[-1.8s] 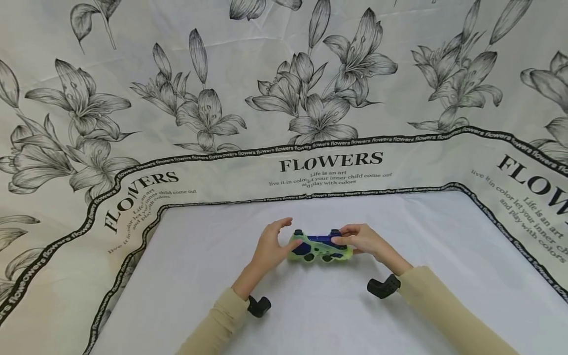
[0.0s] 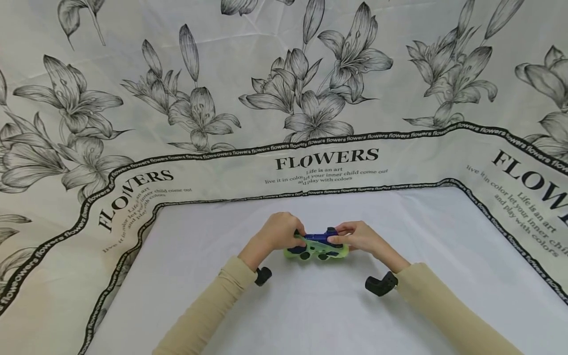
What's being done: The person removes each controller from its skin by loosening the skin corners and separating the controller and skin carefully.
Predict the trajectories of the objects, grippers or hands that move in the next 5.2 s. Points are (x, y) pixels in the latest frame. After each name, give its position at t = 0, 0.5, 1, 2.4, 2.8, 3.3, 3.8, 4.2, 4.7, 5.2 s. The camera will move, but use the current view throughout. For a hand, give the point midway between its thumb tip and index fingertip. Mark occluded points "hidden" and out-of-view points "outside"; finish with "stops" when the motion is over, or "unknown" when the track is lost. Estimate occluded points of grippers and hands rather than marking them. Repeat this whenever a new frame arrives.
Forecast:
left hand: (314, 241) (313, 242) (313, 247) (316, 248) (316, 247) (317, 253) stops
right hand: (339, 235) (339, 236) (340, 241) (339, 244) (339, 243) (337, 245) (339, 243) (338, 241) (338, 244) (337, 246)

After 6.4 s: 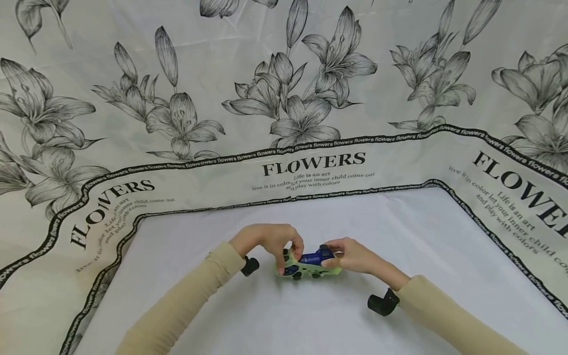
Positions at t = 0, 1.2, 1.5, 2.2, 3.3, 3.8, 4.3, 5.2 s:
left hand: (298, 268) (297, 262) (296, 263) (294, 262) (290, 259) stops
right hand: (328, 255) (329, 252) (328, 251) (329, 250) (328, 248) stops

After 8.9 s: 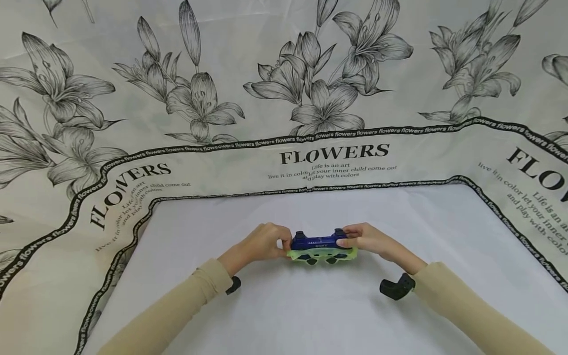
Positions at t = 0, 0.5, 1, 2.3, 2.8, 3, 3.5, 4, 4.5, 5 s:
left hand: (296, 254) (296, 258) (298, 256) (302, 240) (310, 234) stops

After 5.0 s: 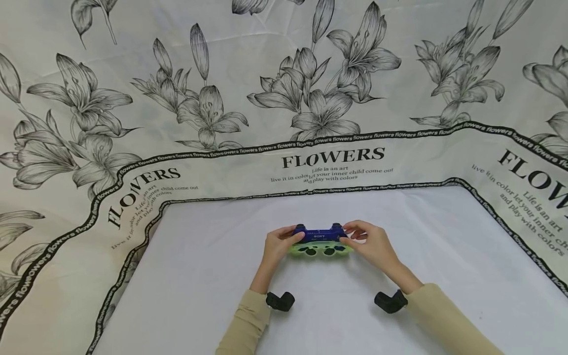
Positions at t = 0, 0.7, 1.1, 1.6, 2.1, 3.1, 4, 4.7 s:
right hand: (349, 234) (342, 243) (341, 244) (339, 246) stops

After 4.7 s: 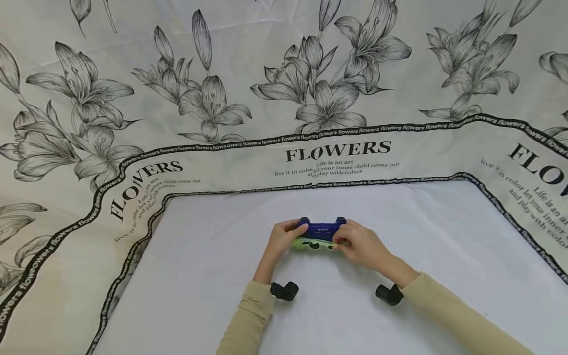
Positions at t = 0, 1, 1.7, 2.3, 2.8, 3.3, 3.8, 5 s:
light green silicone controller skin: (321, 244) (321, 246) (321, 247) (321, 248) (322, 246) (321, 247) (313, 245) (309, 245)
right hand: (343, 246) (345, 249) (347, 252) (351, 253) (349, 250) (345, 249) (325, 245) (323, 241)

